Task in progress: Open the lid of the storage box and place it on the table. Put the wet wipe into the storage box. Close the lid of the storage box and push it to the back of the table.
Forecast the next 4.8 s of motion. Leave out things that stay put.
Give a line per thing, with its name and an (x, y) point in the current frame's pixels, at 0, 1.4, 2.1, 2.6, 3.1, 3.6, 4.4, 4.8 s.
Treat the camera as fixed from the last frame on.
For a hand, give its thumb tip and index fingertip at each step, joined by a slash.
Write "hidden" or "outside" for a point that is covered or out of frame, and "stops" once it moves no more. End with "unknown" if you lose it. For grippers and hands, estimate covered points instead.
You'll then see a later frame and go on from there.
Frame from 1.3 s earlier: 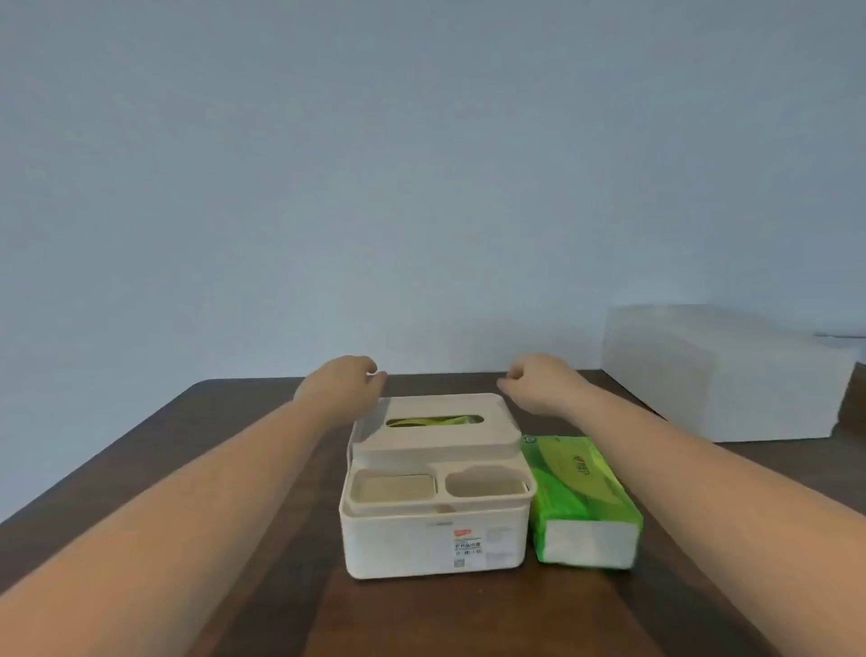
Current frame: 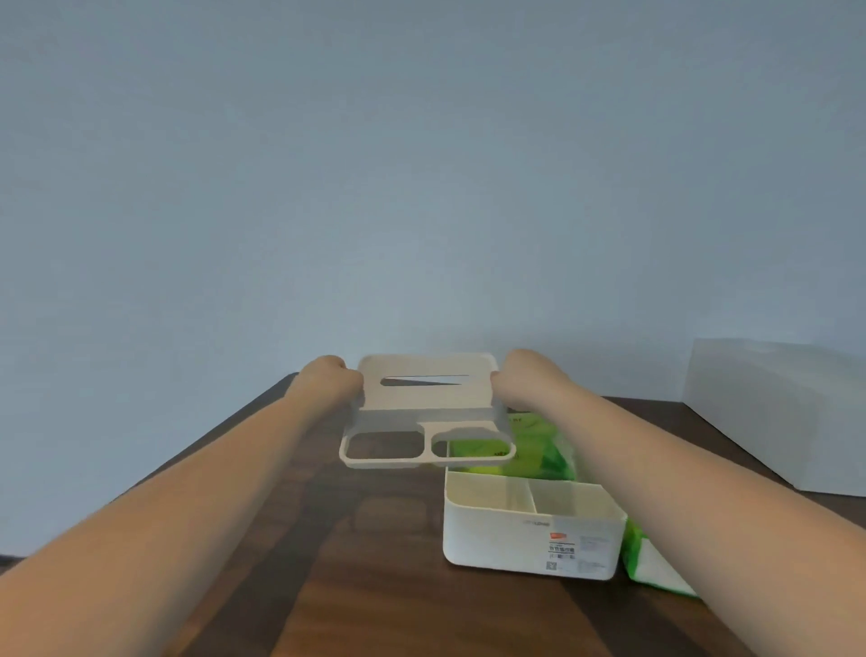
white slotted box lid: (428, 409) (340, 488) (340, 488) (340, 488) (340, 488) (340, 488) (340, 488) (331, 485)
thin green wipes pack: (514, 450) (514, 450) (522, 447) (535, 405) (478, 383) (475, 402) (486, 412) (486, 412)
thick green wipes pack: (655, 562) (655, 562) (655, 562) (682, 526) (666, 457) (561, 387) (505, 450) (510, 446)
left hand: (350, 385)/(348, 390) (331, 408)/(327, 416) (494, 455)/(489, 414) (489, 381)/(479, 395) (429, 374)/(430, 383) (438, 419)/(431, 407) (331, 423)/(321, 411) (291, 443)/(277, 438)
right hand: (500, 387)/(510, 395) (416, 410)/(413, 416) (607, 472)/(641, 442) (602, 479)/(629, 454) (612, 426)/(623, 395) (524, 377)/(509, 327) (455, 439)/(443, 421) (366, 445)/(384, 444)

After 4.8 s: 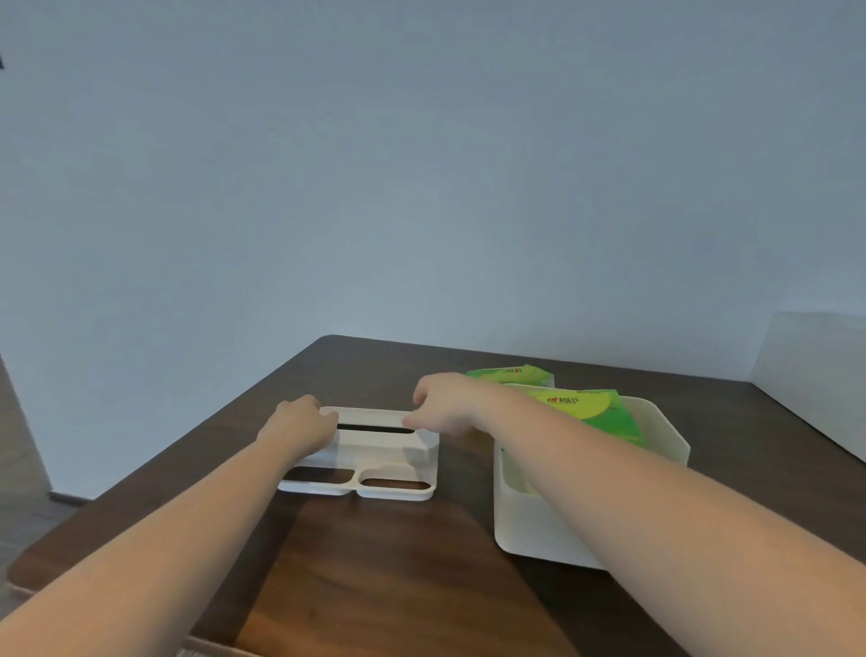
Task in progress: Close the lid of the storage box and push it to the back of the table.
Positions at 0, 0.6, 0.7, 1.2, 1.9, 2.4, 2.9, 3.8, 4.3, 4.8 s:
white slotted box lid: (365, 451) (386, 412) (407, 393) (552, 408) (555, 436) (554, 437) (560, 426) (559, 418) (562, 420) (646, 405)
white storage box: (562, 501) (562, 501) (562, 501) (562, 501) (562, 501) (562, 501) (562, 501) (572, 499) (582, 498) (677, 470)
left hand: (328, 410)/(312, 403) (339, 382)/(334, 377) (356, 364)/(354, 372) (487, 375)/(490, 378) (501, 379)/(496, 377) (495, 381)/(505, 388) (529, 415)/(521, 432) (501, 452)/(510, 488) (515, 455)/(514, 483) (621, 423)/(622, 442)
right hand: (410, 417)/(428, 416) (429, 386)/(436, 386) (462, 353)/(464, 349) (658, 396)/(672, 395) (660, 416)/(659, 427) (667, 446)/(666, 449) (661, 420)/(667, 459) (700, 485)/(674, 498) (708, 520)/(705, 509) (811, 473)/(790, 471)

